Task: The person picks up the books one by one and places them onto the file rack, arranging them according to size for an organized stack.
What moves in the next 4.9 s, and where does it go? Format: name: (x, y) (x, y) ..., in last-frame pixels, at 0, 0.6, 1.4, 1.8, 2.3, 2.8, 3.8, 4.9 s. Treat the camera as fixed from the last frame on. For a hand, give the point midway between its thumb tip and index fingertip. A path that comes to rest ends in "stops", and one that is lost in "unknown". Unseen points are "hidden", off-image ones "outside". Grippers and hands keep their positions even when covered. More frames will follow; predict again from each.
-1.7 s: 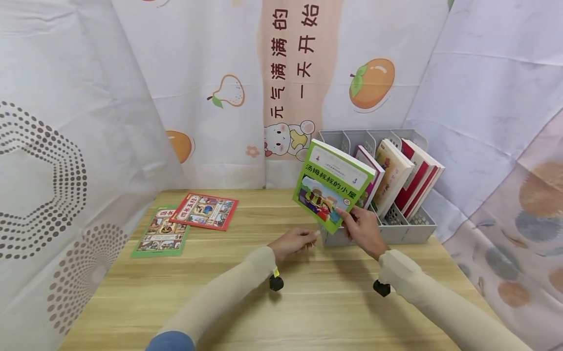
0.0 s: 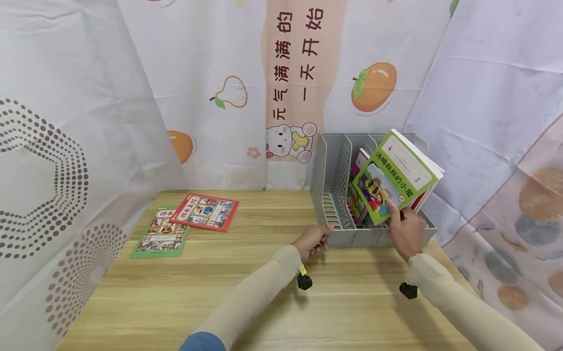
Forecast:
lime green Uncle Tom's Cabin book: (397, 178) (375, 185) (363, 183) stops
left hand: (335, 235) (335, 235) (335, 236) (335, 236) (334, 236) (269, 219) (159, 246) (154, 250)
right hand: (398, 205) (381, 209) (369, 213) (369, 216) (369, 215) (368, 216) (352, 209) (314, 231)

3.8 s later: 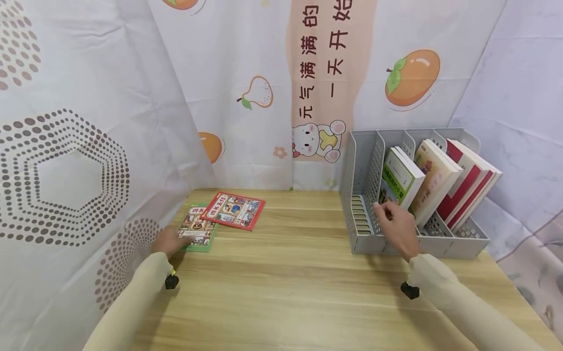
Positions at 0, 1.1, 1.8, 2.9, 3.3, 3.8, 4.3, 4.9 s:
thin green Chinese classics book: (196, 228) (196, 229) (193, 228) (203, 200) (237, 207) (268, 221) (282, 225) (298, 214)
left hand: (189, 241) (185, 244) (176, 247) (191, 226) (225, 232) (253, 241) (266, 243) (276, 243)
right hand: (383, 212) (340, 234) (338, 239) (323, 242) (307, 246) (295, 251) (297, 250) (317, 247)

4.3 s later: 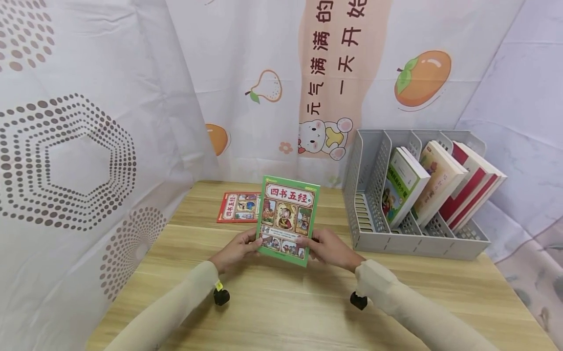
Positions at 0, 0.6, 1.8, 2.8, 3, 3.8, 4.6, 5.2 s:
thin green Chinese classics book: (288, 220) (303, 210) (384, 181) (419, 183) (421, 185) (399, 184) (374, 183) (373, 185)
left hand: (270, 237) (280, 238) (332, 248) (370, 244) (371, 243) (366, 239) stops
right hand: (302, 245) (322, 243) (384, 221) (414, 221) (415, 222) (399, 220) (385, 206) (379, 208)

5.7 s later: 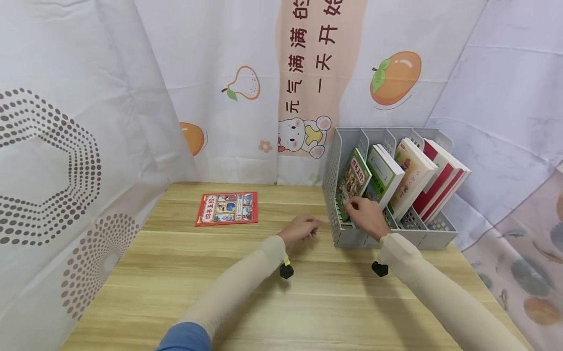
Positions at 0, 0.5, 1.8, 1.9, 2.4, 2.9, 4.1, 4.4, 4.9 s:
thin red Chinese classics book: (227, 208) (227, 208) (227, 208) (227, 208) (228, 208) (228, 207) (235, 216) (247, 221) (270, 235)
left hand: (326, 227) (256, 208) (194, 218) (197, 218) (203, 217) (208, 224) (210, 214) (223, 217) (245, 222)
right hand: (351, 206) (340, 209) (317, 231) (316, 232) (311, 240) (309, 239) (306, 242) (309, 236) (309, 236)

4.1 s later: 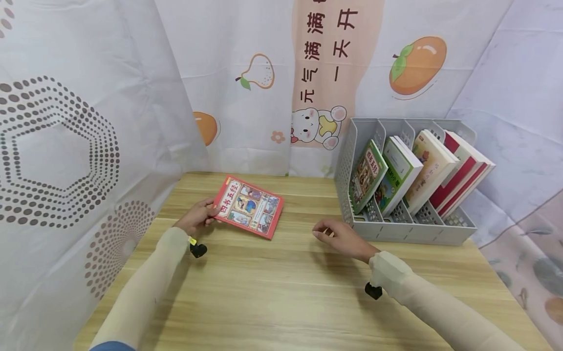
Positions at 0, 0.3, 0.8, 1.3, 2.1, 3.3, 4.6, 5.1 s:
thin red Chinese classics book: (248, 207) (260, 212) (283, 226) (292, 234) (307, 217) (359, 177) (386, 169) (373, 170)
left hand: (223, 204) (236, 207) (258, 213) (271, 216) (284, 222) (344, 228) (362, 227) (364, 228)
right hand: (319, 234) (322, 229) (322, 228) (326, 243) (333, 232) (375, 199) (397, 199) (383, 194)

